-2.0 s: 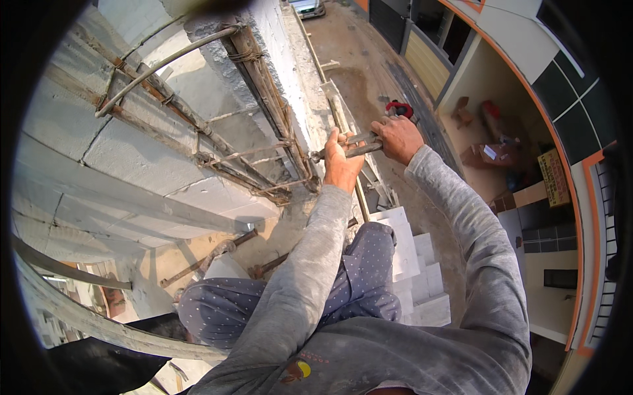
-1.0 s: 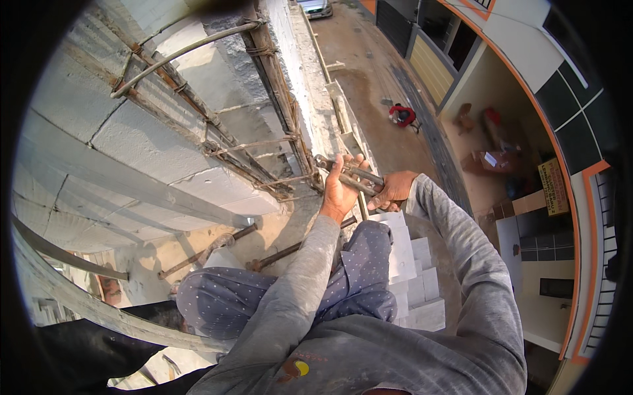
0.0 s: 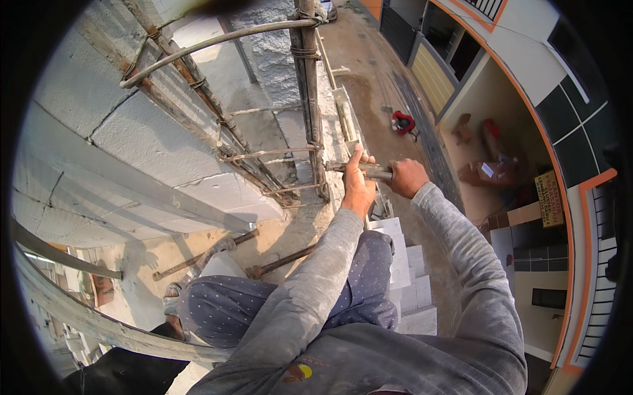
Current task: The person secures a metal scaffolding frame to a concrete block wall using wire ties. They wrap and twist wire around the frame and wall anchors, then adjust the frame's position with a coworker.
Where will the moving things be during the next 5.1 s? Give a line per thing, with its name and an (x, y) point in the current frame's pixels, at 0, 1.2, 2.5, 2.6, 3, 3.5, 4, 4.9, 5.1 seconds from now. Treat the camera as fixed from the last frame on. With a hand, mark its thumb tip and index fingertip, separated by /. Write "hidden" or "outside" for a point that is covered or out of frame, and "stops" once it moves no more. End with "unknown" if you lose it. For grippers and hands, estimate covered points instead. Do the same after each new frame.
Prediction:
metal tie-wire pincers: (364, 171) (353, 243) (264, 240) stops
piece of thin tie wire: hidden (331, 237) (343, 203) (346, 194) (338, 177) (326, 179) stops
left hand: (355, 147)/(359, 152) (339, 234)/(330, 235) (324, 216)/(314, 207) (321, 215)/(312, 206) (306, 199)/(307, 200) (309, 201)/(302, 202) (315, 194)/(308, 191) stops
right hand: (391, 185)/(395, 176) (366, 259)/(357, 253) (362, 208)/(362, 211) (370, 198)/(370, 201) (360, 181)/(362, 181) (345, 175)/(347, 174) (339, 180)/(337, 178) (328, 186)/(329, 189) (330, 182)/(332, 182)

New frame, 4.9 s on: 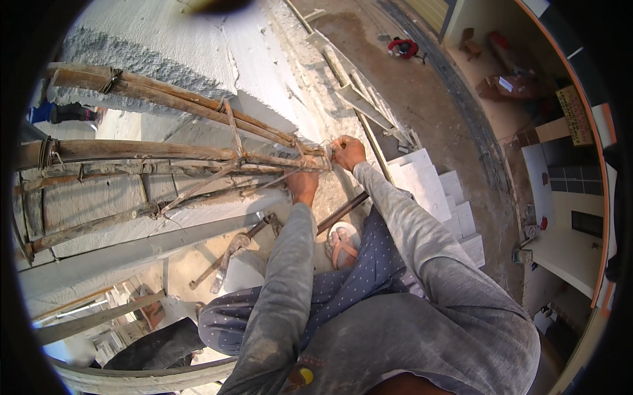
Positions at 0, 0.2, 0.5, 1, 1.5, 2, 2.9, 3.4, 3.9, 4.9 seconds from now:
piece of thin tie wire: (324, 146) (324, 144) (323, 148) (323, 154) (320, 158) (315, 159) (321, 151) stops
left hand: (312, 161)/(309, 161) (313, 160)/(309, 159) (310, 160)/(306, 160) (312, 163)/(304, 159) (314, 162)/(307, 159) (306, 167)/(301, 169) (315, 174)/(310, 173) (321, 164)/(322, 160) (323, 159)/(319, 157) (300, 179)/(309, 169)
right hand: (330, 146)/(332, 148) (331, 142)/(333, 140) (328, 151)/(327, 152) (325, 154)/(326, 158) (325, 162)/(326, 154) (323, 161)/(322, 157) (326, 147)/(325, 144) (328, 145)/(324, 141) (329, 145)/(327, 144) (334, 158)/(329, 158)

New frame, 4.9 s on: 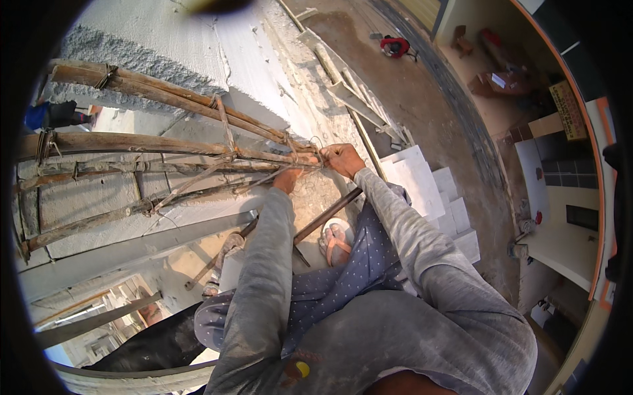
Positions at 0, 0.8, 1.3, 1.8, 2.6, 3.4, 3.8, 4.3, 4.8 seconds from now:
metal tie-wire pincers: (299, 255) (299, 255) (299, 255) (299, 255) (299, 255) (299, 255) (299, 255) (331, 220) (374, 174)
left hand: (292, 178)/(301, 167) (291, 179)/(306, 168) (307, 163)/(312, 156) (312, 156)/(313, 152) (327, 153)/(311, 153) (321, 163)/(308, 164) (315, 162)/(309, 166) (311, 166)/(305, 170) (317, 168)/(308, 174)
right hand: (326, 155)/(321, 156) (320, 146)/(319, 139) (326, 145)/(322, 144) (333, 139)/(329, 136) (334, 155)/(328, 143) (327, 146)/(323, 154) (322, 206)/(329, 203) (286, 250)/(286, 244) (402, 198)/(390, 183)

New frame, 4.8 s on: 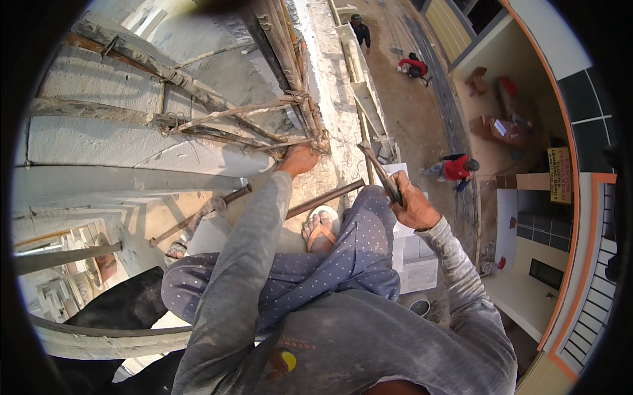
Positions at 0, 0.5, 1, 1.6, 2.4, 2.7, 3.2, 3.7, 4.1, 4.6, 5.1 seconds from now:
metal tie-wire pincers: (381, 173) (368, 134) (363, 140) (360, 142) (367, 152) (366, 145) (365, 167) (376, 144) (374, 137) (371, 135) (370, 141)
left hand: (319, 154)/(307, 158) (320, 154)/(308, 154) (320, 152)/(309, 155) (319, 156)/(310, 159) (366, 161)/(371, 146) (368, 153)/(376, 140) (359, 170)/(373, 162) (370, 152)/(379, 138) (373, 145)/(378, 129) (375, 141)/(381, 126) (375, 149)/(381, 132)
right hand: (397, 203)/(390, 186) (388, 140)/(385, 130) (383, 150)/(375, 138) (381, 150)/(380, 146) (372, 167)/(380, 167) (381, 167)/(392, 163) (381, 181)/(385, 178) (396, 143)/(396, 131) (394, 144)/(398, 131) (394, 144)/(395, 135) (390, 158)/(395, 151)

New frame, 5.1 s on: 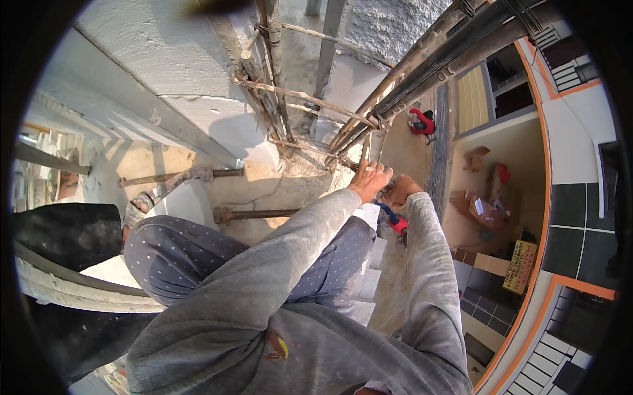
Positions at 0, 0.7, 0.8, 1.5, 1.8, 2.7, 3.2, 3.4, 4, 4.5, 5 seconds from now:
metal tie-wire pincers: (374, 178) (380, 175) (378, 183) (375, 194) (374, 210) (287, 207) stops
long flat metal blade with handle: (174, 184) (174, 184) (174, 184) (174, 184) (174, 184) (174, 184) (174, 184) (174, 184) (174, 184) (174, 184) (194, 172)
left hand: (371, 185)/(384, 173) (370, 187)/(380, 177) (368, 191)/(379, 181) (285, 255)/(295, 232) unknown
right hand: (382, 199)/(388, 194) (384, 188)/(392, 181) (382, 192)/(386, 190) (385, 207)/(383, 206) (388, 227)/(392, 225) (398, 137)/(388, 128) unknown

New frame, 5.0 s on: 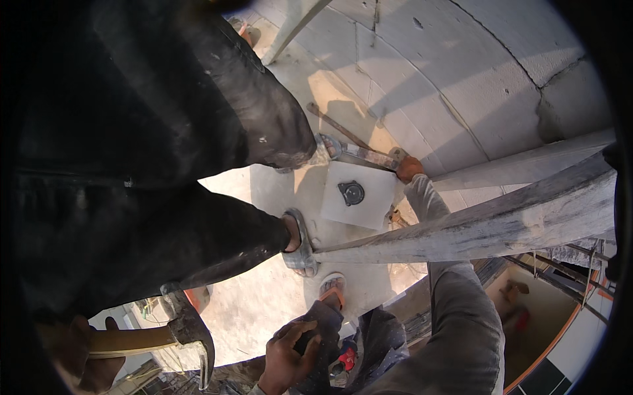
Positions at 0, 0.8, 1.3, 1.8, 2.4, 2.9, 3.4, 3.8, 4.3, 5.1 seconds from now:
long flat metal blade with handle: (374, 156) (395, 248) outside hidden hidden hidden hidden hidden hidden hidden
left hand: (317, 338)/(313, 325) (307, 299)/(309, 287) outside (115, 286)/(137, 249) unknown
right hand: (403, 173)/(404, 171) (391, 276)/(383, 273) outside unknown

